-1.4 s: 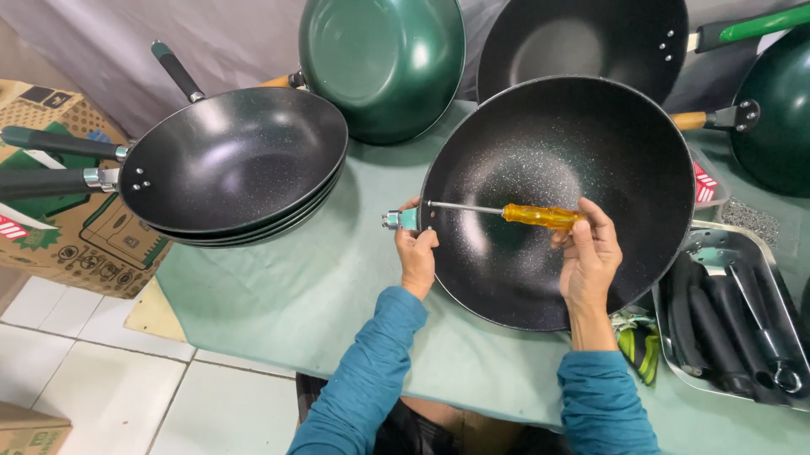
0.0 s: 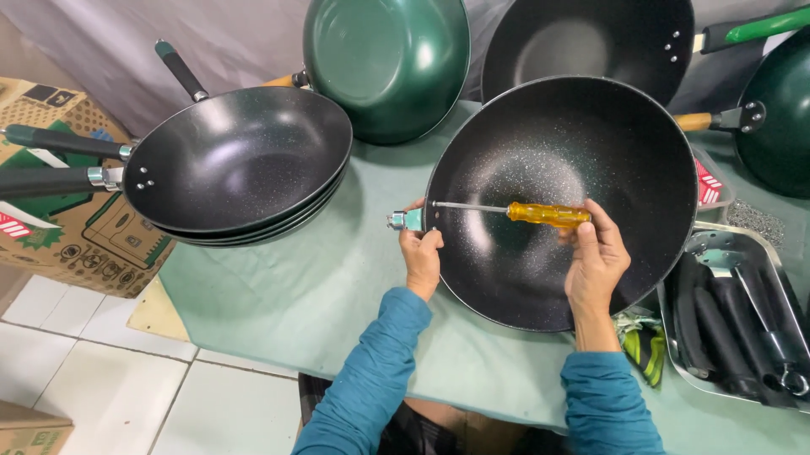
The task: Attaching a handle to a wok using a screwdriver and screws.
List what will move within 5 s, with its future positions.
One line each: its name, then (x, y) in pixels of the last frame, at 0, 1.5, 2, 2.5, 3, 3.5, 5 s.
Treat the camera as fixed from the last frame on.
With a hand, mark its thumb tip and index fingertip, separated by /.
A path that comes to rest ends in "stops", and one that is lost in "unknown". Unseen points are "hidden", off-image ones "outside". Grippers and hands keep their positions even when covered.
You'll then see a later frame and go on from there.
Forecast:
right hand: (585, 222)/(592, 200) (583, 224)/(585, 202) (580, 220)/(581, 209) (580, 220)/(579, 211) (581, 221)/(580, 208) stops

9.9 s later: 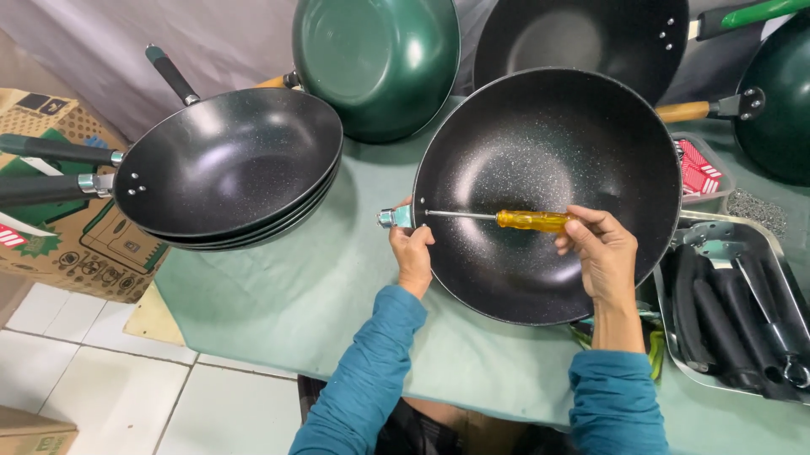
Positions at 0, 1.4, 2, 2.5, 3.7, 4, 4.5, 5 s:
left hand: (431, 240)/(415, 201) (430, 240)/(416, 202) (431, 240)/(417, 202) (432, 239)/(417, 201) (420, 205)/(415, 195) stops

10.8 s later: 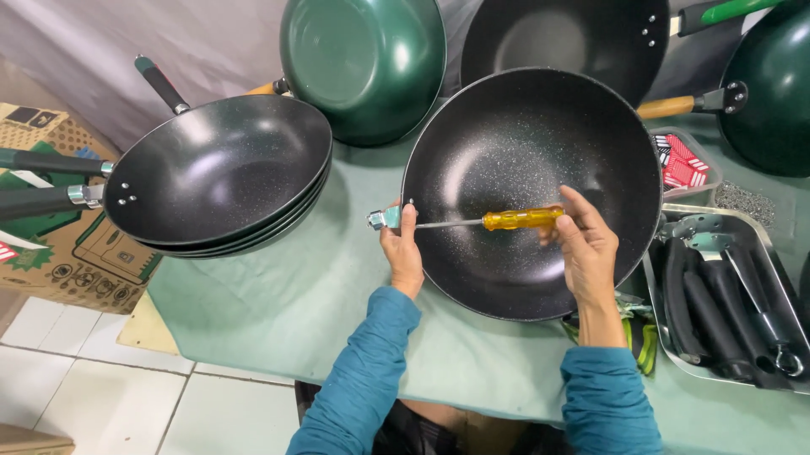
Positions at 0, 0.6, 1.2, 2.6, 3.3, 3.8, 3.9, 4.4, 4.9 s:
right hand: (559, 216)/(562, 190) (560, 217)/(560, 196) (556, 223)/(554, 199) (556, 221)/(553, 212) (557, 219)/(558, 209) stops

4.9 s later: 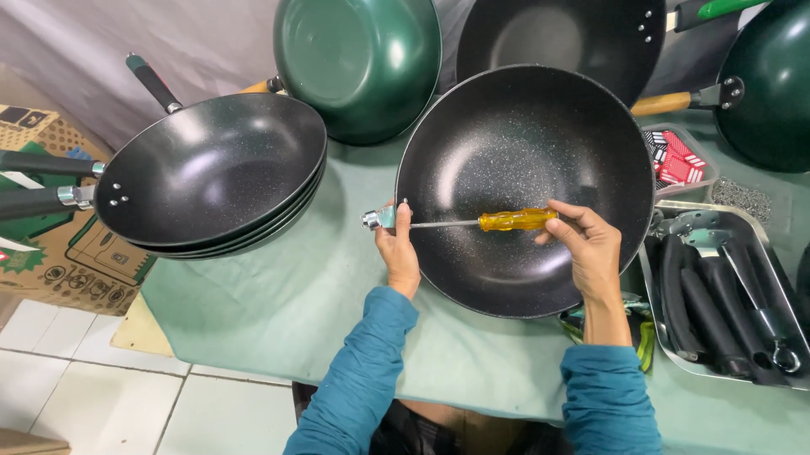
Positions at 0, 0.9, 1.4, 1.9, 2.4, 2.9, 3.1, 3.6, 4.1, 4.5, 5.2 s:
black speckled wok with metal handle bracket: (525, 191) (525, 191) (525, 191) (526, 190) (525, 189) (524, 192) (524, 193) (525, 196) (521, 211) (528, 239) (514, 292)
yellow-handled screwdriver: (483, 222) (486, 222) (488, 218) (487, 221) (491, 225) (698, 307) (719, 351) (630, 314) (639, 340) (639, 340) hidden
left hand: (404, 207)/(396, 201) (404, 207)/(396, 201) (405, 207)/(397, 200) (404, 207)/(396, 200) (405, 204)/(397, 198) (405, 208)/(396, 199) (408, 209)/(399, 200) (408, 210)/(400, 201) (403, 200)/(396, 194) (408, 205)/(399, 195) (394, 213)/(421, 211)
right hand: (549, 222)/(553, 203) (549, 214)/(549, 205) (544, 212)/(547, 191) (549, 213)/(548, 198) (547, 216)/(543, 203) (756, 360)/(757, 351) (759, 410)/(763, 404) (613, 340)/(612, 330) (659, 198)/(673, 178) (629, 179)/(633, 187) (625, 315)/(624, 315)

